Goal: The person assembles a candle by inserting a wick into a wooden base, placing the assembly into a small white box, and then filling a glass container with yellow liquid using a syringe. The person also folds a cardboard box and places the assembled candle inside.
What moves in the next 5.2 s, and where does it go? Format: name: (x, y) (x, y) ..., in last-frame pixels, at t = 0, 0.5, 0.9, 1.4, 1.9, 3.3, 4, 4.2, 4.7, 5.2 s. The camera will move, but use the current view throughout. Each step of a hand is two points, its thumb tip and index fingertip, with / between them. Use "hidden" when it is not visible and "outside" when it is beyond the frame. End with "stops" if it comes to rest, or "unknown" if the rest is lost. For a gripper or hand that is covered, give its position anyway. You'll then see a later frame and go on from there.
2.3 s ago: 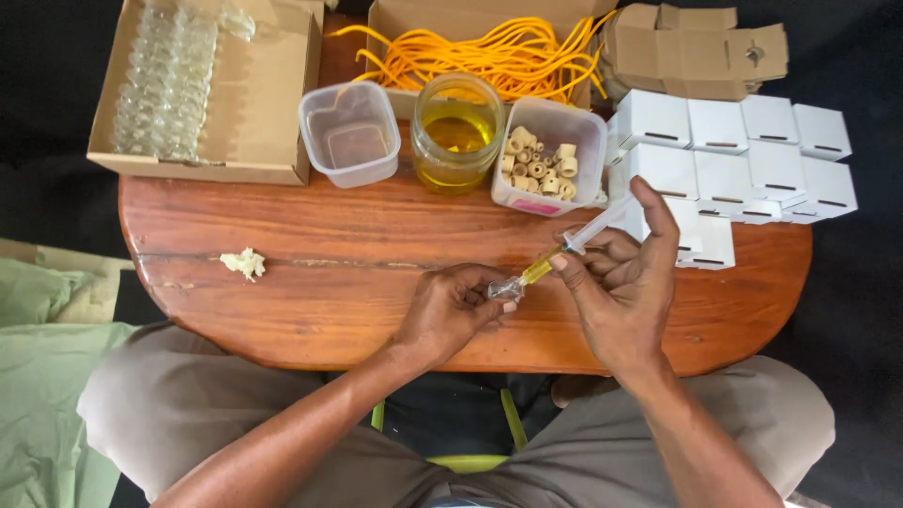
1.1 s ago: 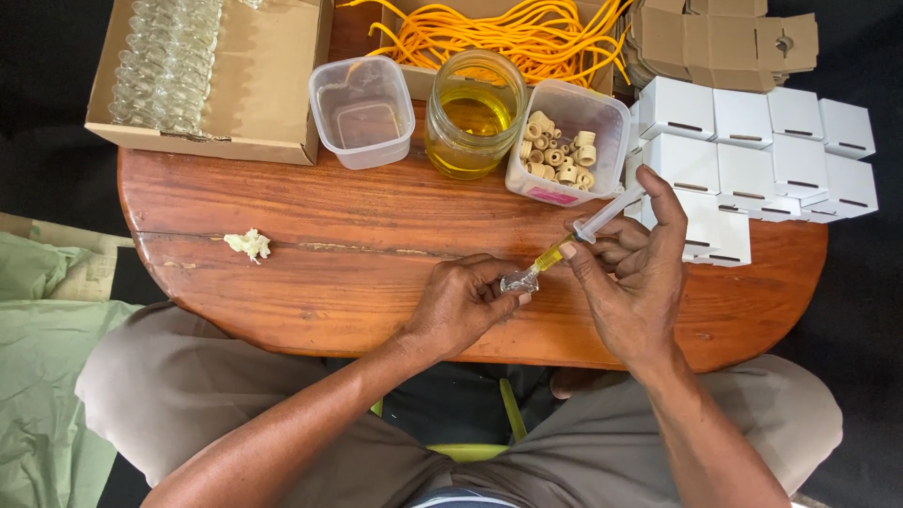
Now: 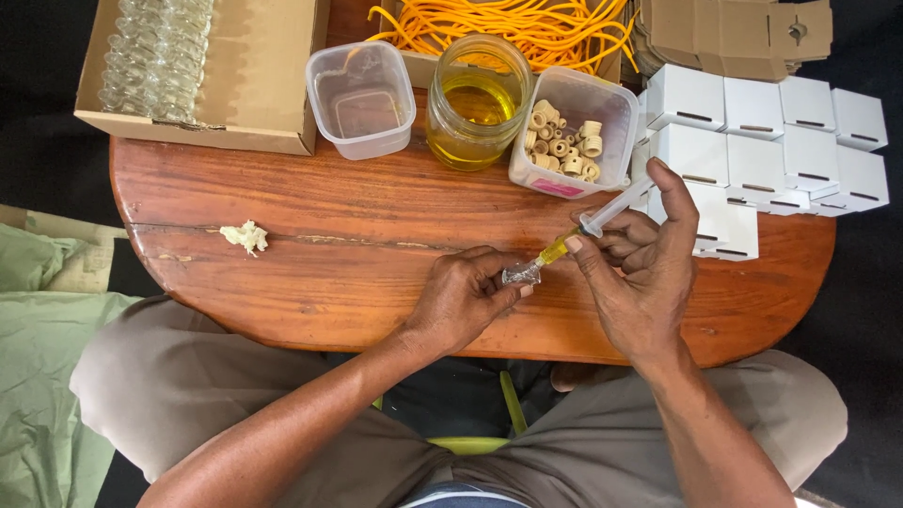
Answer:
right hand: (577, 239)/(662, 166) (571, 240)/(654, 160) (575, 243)/(653, 168) (574, 244)/(648, 170) (575, 245)/(642, 175) (571, 245)/(630, 175) (570, 245)/(623, 178) stops

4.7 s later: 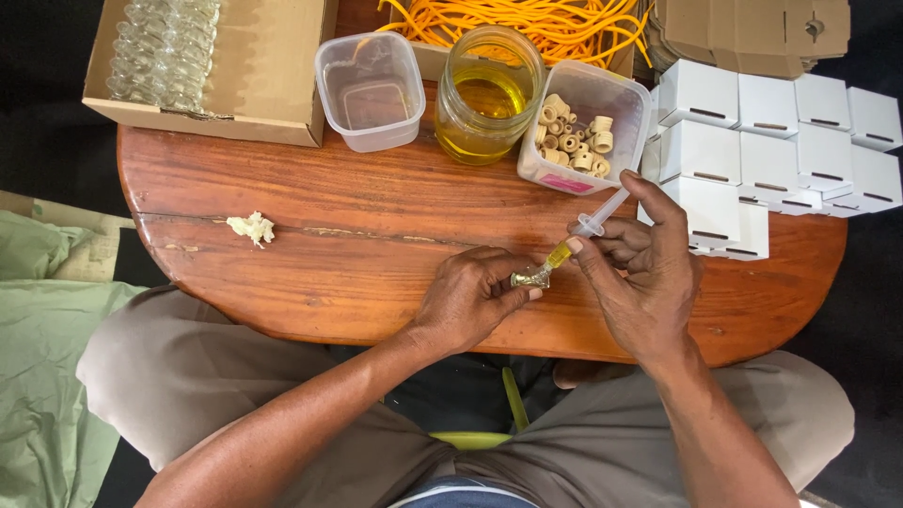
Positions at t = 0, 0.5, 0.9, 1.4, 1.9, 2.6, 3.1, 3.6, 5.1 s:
right hand: (582, 240)/(635, 173) (580, 241)/(631, 175) (580, 243)/(631, 174) (579, 242)/(627, 177) (579, 243)/(625, 176) (582, 243)/(627, 179) (578, 242)/(620, 179) (578, 241)/(617, 181) (576, 241)/(611, 185)

